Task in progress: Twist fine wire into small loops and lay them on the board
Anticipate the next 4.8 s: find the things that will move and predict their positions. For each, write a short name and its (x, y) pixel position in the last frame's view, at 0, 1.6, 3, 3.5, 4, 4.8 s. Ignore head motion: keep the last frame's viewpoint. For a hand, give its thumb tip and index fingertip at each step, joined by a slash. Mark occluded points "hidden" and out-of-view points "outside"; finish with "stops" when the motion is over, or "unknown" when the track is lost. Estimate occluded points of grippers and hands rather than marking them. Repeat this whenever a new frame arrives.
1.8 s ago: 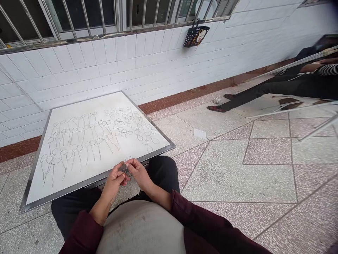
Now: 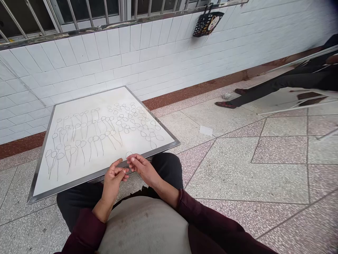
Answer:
thin wire loop with twisted stem: (129, 158) (119, 143) (103, 111) (102, 110) stops
left hand: (126, 168)/(122, 159) (109, 164)/(106, 157) unknown
right hand: (132, 157)/(128, 159) (120, 140)/(121, 142) (103, 106)/(103, 107) unknown

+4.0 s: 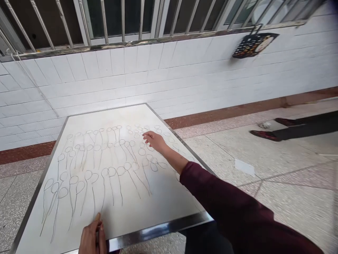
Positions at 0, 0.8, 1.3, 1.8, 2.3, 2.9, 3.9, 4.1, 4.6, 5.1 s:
thin wire loop with twisted stem: hidden (159, 170) (162, 175) (176, 187) (168, 210) (174, 234) (171, 253) outside (173, 245) (170, 245)
left hand: (101, 227)/(99, 215) (99, 224)/(98, 210) (98, 226)/(97, 211) (134, 243)/(127, 220) (171, 215)/(156, 195) outside/(156, 220) outside/(153, 226) outside/(154, 227) outside/(156, 225) outside/(159, 228)
right hand: (145, 137)/(142, 138) (159, 171)/(157, 172) (166, 179)/(164, 181) (179, 189)/(172, 189) (182, 231)/(172, 227) outside/(183, 250) outside outside outside/(175, 251) outside/(172, 247)

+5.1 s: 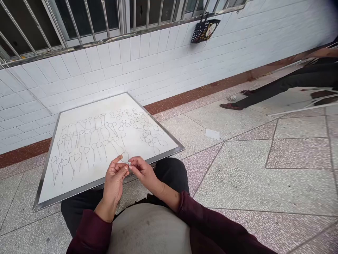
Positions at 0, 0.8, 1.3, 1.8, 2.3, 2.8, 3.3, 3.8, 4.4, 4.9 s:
thin wire loop with twisted stem: (126, 160) (120, 162) (116, 164) (117, 163) (118, 161) (121, 163) (120, 162) (125, 164) (124, 163) (123, 163)
left hand: (127, 165)/(122, 156) (120, 163)/(114, 155) (114, 162)/(107, 156) (118, 163)/(113, 155) (119, 163)/(111, 157) (122, 165)/(115, 158) (120, 165)/(114, 157) (125, 169)/(120, 159) (121, 167)/(116, 159) (120, 166)/(115, 157)
right hand: (130, 167)/(129, 162) (126, 175)/(123, 171) (126, 179)/(119, 176) (125, 178)/(118, 176) (122, 178)/(120, 173) (124, 172)/(122, 176) (126, 174)/(122, 172) (126, 159)/(124, 158) (124, 162)/(128, 161) (124, 162)/(127, 162)

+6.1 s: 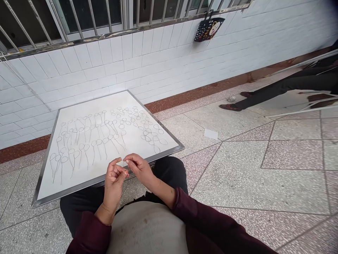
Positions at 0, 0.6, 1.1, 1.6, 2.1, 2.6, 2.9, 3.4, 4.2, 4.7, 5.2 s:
thin wire loop with twisted stem: (125, 164) (123, 161) (116, 163) (114, 163) (113, 163) (109, 162) (105, 162) (115, 165) stops
left hand: (126, 169)/(121, 160) (123, 167)/(118, 156) (114, 163)/(107, 156) (112, 164)/(106, 156) (111, 164)/(105, 156) (106, 163)/(100, 156) (103, 162)/(97, 156) (113, 165)/(104, 155) (115, 166)/(107, 157) (115, 168)/(109, 159) (113, 166)/(108, 159)
right hand: (128, 161)/(124, 161) (127, 159)/(122, 160) (119, 171)/(120, 167) (120, 172)/(115, 168) (121, 172)/(118, 172) (121, 174)/(118, 173) (123, 176)/(121, 175) (122, 172)/(120, 172) stops

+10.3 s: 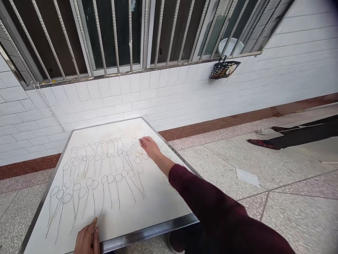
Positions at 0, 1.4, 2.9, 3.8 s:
thin wire loop with loose ends: (140, 142) outside (136, 241) (133, 240)
left hand: (98, 229)/(98, 219) outside/(125, 236) outside/(124, 231) outside/(126, 232)
right hand: (140, 139)/(142, 142) outside outside outside/(138, 244)

